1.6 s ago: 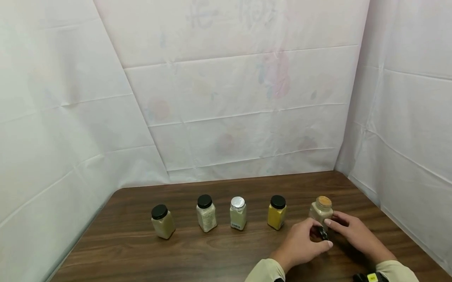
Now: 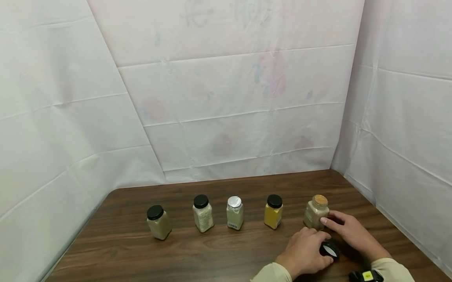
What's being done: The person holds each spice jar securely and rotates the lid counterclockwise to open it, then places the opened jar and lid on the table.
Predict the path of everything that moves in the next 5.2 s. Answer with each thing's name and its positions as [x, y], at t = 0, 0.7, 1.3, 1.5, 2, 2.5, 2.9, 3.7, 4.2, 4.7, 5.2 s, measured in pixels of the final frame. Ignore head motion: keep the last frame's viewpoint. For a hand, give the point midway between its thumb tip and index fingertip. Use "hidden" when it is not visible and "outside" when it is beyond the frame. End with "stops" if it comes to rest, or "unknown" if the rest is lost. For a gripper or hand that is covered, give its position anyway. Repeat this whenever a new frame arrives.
left hand: [329, 252] [327, 249] [307, 236] [298, 236] [279, 231] [265, 222] [262, 221] [262, 220] [264, 219] [261, 214] [262, 209]
right hand: [319, 217] [318, 217] [320, 225] [322, 227] [320, 229] [314, 235] [298, 235] [278, 226] [277, 222] [278, 215] [275, 213]

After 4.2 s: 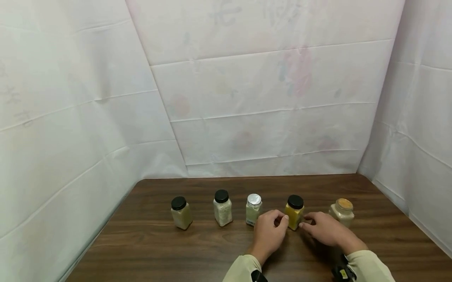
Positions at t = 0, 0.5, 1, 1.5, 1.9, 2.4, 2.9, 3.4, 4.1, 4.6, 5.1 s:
left hand: [283, 219] [280, 213] [281, 208] [284, 208] [284, 201] [287, 200] stops
right hand: [296, 223] [297, 216] [294, 214] [294, 214] [294, 215] [295, 214] stops

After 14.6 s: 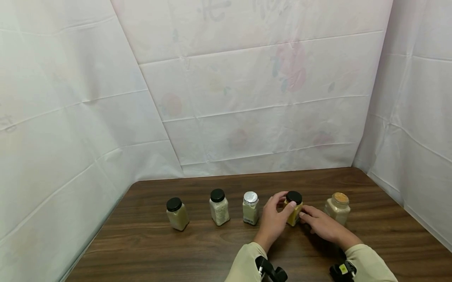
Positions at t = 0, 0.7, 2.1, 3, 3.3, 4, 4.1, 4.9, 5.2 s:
small black lid of the yellow spice jar: [294, 197] [294, 197] [293, 194] [293, 200] [290, 206] [293, 220] [295, 223] [299, 242] [300, 244]
left hand: [287, 197] [285, 196] [286, 195] [287, 200] [284, 206] [290, 220] [293, 223] [301, 242] [300, 245]

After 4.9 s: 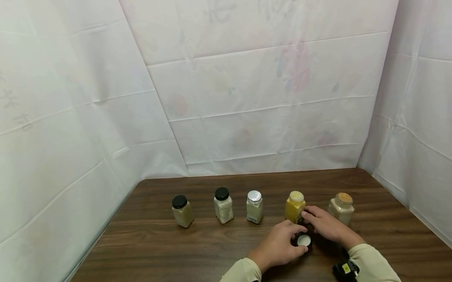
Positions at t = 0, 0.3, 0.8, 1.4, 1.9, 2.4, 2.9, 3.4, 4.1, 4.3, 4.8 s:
left hand: [303, 241] [303, 244] [303, 245] [303, 248] [304, 248] [293, 233] [280, 225] [269, 224] [253, 216] [250, 213] [242, 208]
right hand: [296, 212] [297, 213] [296, 213] [297, 215] [299, 221] [298, 221] [294, 223] [282, 227] [265, 225] [262, 224] [260, 221]

